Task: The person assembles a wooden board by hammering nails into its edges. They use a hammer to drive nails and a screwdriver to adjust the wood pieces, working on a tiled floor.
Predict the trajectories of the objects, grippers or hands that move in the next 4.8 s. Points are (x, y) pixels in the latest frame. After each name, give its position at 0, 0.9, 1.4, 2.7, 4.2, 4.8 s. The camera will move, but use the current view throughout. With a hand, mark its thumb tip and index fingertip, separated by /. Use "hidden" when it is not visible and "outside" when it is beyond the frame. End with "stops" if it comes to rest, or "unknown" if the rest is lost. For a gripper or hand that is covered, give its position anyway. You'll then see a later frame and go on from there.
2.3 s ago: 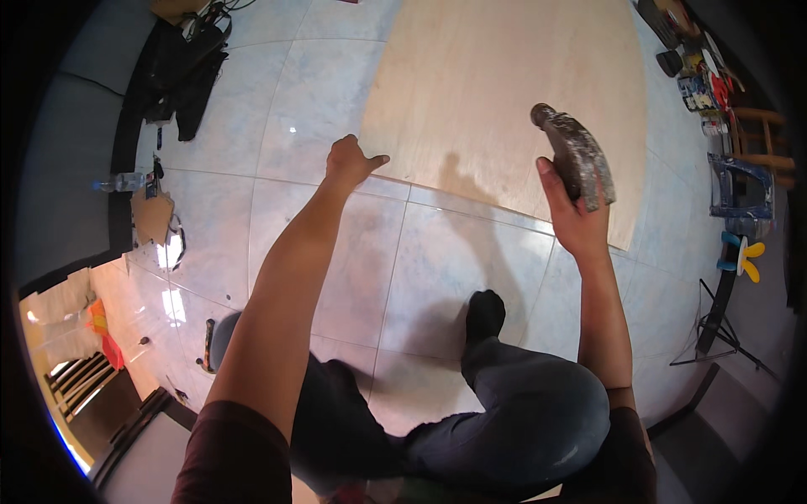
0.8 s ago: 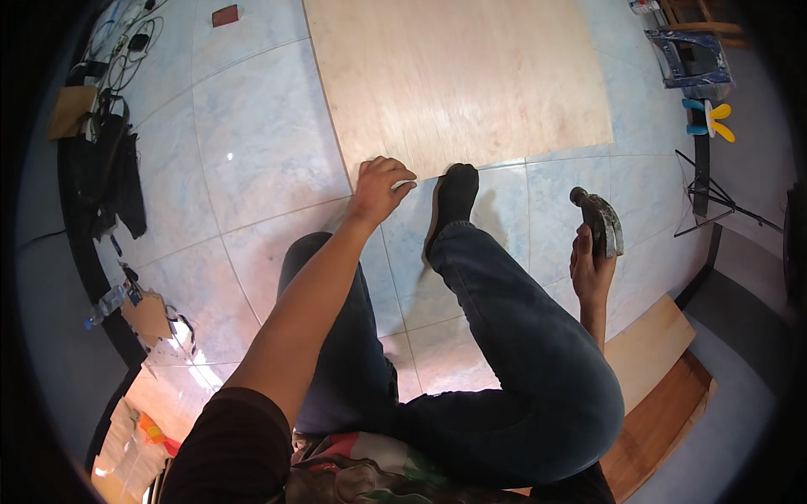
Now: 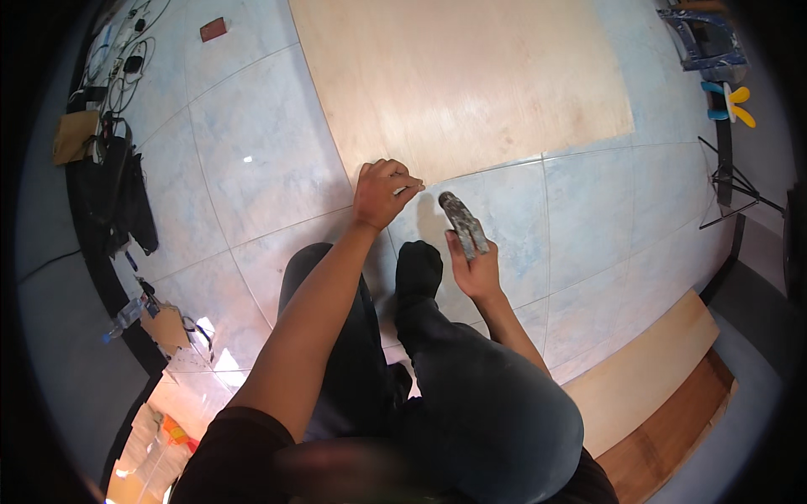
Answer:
claw hammer: (464, 227) (441, 214) (441, 212) (438, 213) (444, 225) (441, 214)
left hand: (420, 189)/(418, 185) (418, 189)/(418, 184) (418, 189)/(418, 186) (417, 192)/(417, 187) (427, 157)/(412, 106) (430, 171)/(412, 105)
right hand: (446, 234)/(455, 230) (427, 222)/(435, 218) (425, 222)/(437, 217) (428, 220)/(438, 221) (428, 231)/(433, 229) (426, 221)/(428, 219)

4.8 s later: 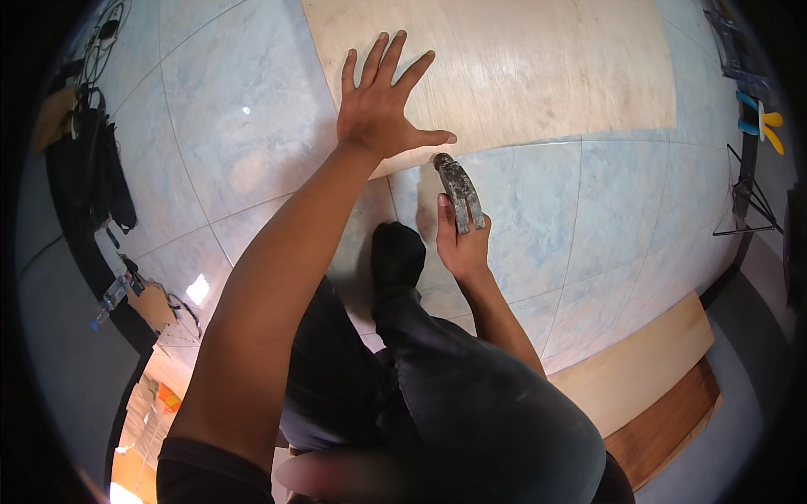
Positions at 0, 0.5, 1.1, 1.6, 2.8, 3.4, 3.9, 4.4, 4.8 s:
claw hammer: (459, 193) (480, 208) (463, 204) (460, 207) (465, 194) (455, 184) (494, 192) (532, 206) (533, 205)
right hand: (441, 200)/(443, 197) (455, 210)/(453, 205) (442, 208)/(452, 206) (442, 212)/(453, 207) (443, 201)/(457, 199) (444, 188)/(454, 191) (472, 191)/(480, 192) (516, 208)/(526, 216) (515, 208)/(524, 214)

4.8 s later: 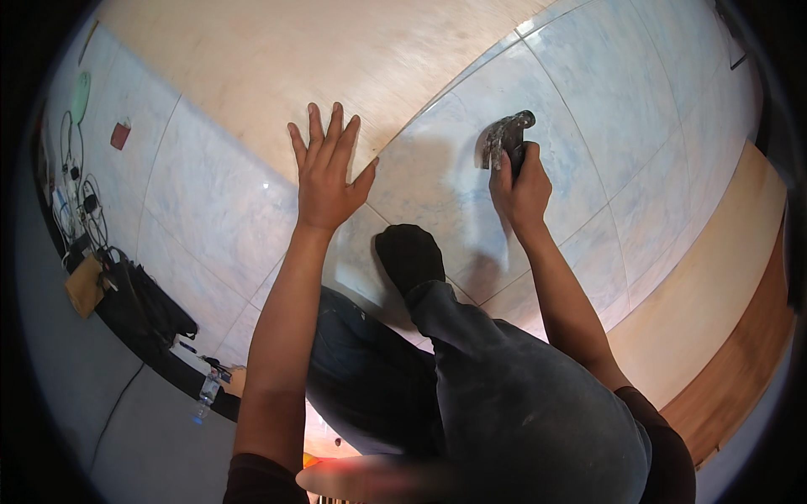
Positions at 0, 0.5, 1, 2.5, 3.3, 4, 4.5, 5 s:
left hand: (371, 158)/(360, 116) (371, 158)/(359, 119) (371, 159)/(356, 118) (312, 179)/(312, 141) (318, 172)/(317, 136) (324, 174)/(312, 134) (340, 164)/(325, 122) (254, 162)/(213, 156)
right hand: (502, 152)/(518, 153) (504, 151)/(520, 151) (501, 147)/(517, 150) (490, 153)/(512, 155) (556, 26)/(562, 50) (531, 2)/(527, 20) (556, 10)/(547, 29) outside

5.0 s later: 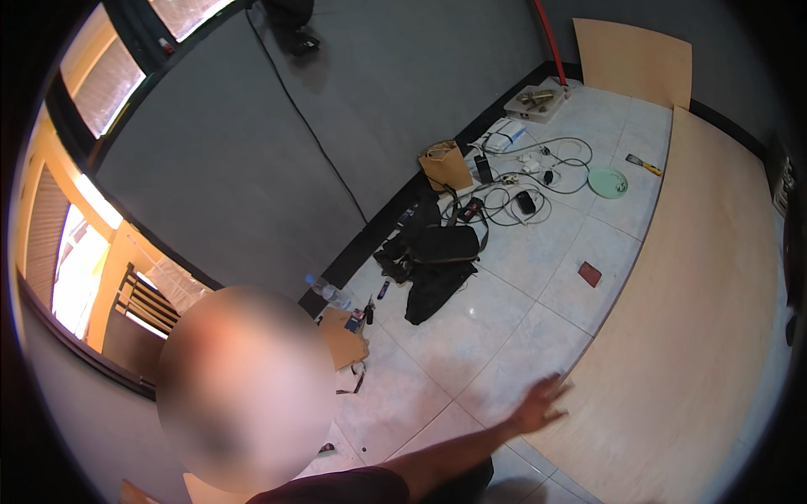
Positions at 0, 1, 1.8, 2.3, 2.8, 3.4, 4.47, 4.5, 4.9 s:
green plate of nails: (608, 181) (608, 181) (590, 221) (634, 292) (673, 446) (661, 455) stops
left hand: (558, 413)/(566, 385) (522, 326)/(514, 292) (521, 322)/(514, 287) (495, 326)/(492, 302) (470, 415)/(459, 374) (478, 401)/(467, 357) outside outside outside
right hand: (673, 498)/outside (591, 222)/(601, 213) (588, 258)/(589, 255) (622, 348)/(625, 334) (635, 476)/(642, 472) outside unknown

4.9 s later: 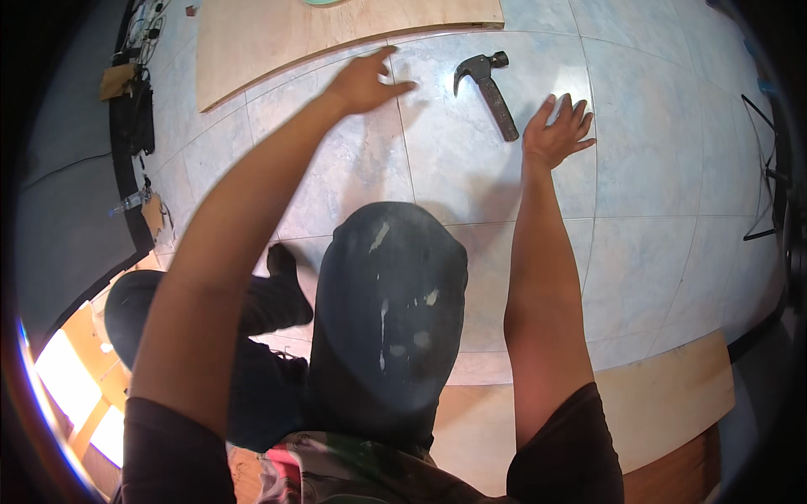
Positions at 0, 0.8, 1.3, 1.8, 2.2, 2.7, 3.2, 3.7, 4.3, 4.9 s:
small metal nail: hidden hidden hidden outside (418, 12) (434, 13) stops
left hand: (408, 87)/(389, 48) outside outside outside (423, 14)/(422, 12) (433, 15)/(428, 11) stops
right hand: (541, 96)/(567, 93) (503, 135)/(528, 101) (502, 134)/(527, 103) (505, 117)/(529, 89) (508, 121)/(518, 99) (511, 117)/(523, 101) stops

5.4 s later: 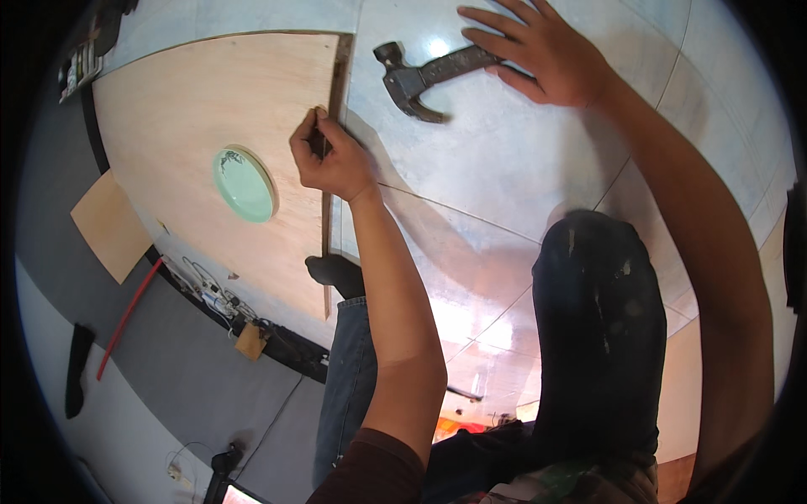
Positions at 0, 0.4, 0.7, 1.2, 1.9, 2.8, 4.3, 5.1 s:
claw hammer: (431, 73) (431, 73) (414, 82) (311, 113) (307, 114) (297, 127) (289, 133) (306, 112)
small metal nail: (318, 111) (326, 106) (335, 104) (331, 97) (328, 98) (331, 95) hidden hidden
left hand: (318, 114)/(314, 113) (330, 112)/(309, 107) (336, 106)/(306, 105) (337, 105)/(294, 104) (337, 102)/(286, 108) (306, 96)/(290, 92) stops
right hand: (498, 74)/(476, 36) (498, 66)/(463, 36) (468, 87)/(454, 61) (349, 113)/(364, 92) (345, 112)/(373, 96) (335, 122)/(372, 111) (329, 120)/(330, 101) (349, 104)/(350, 81)

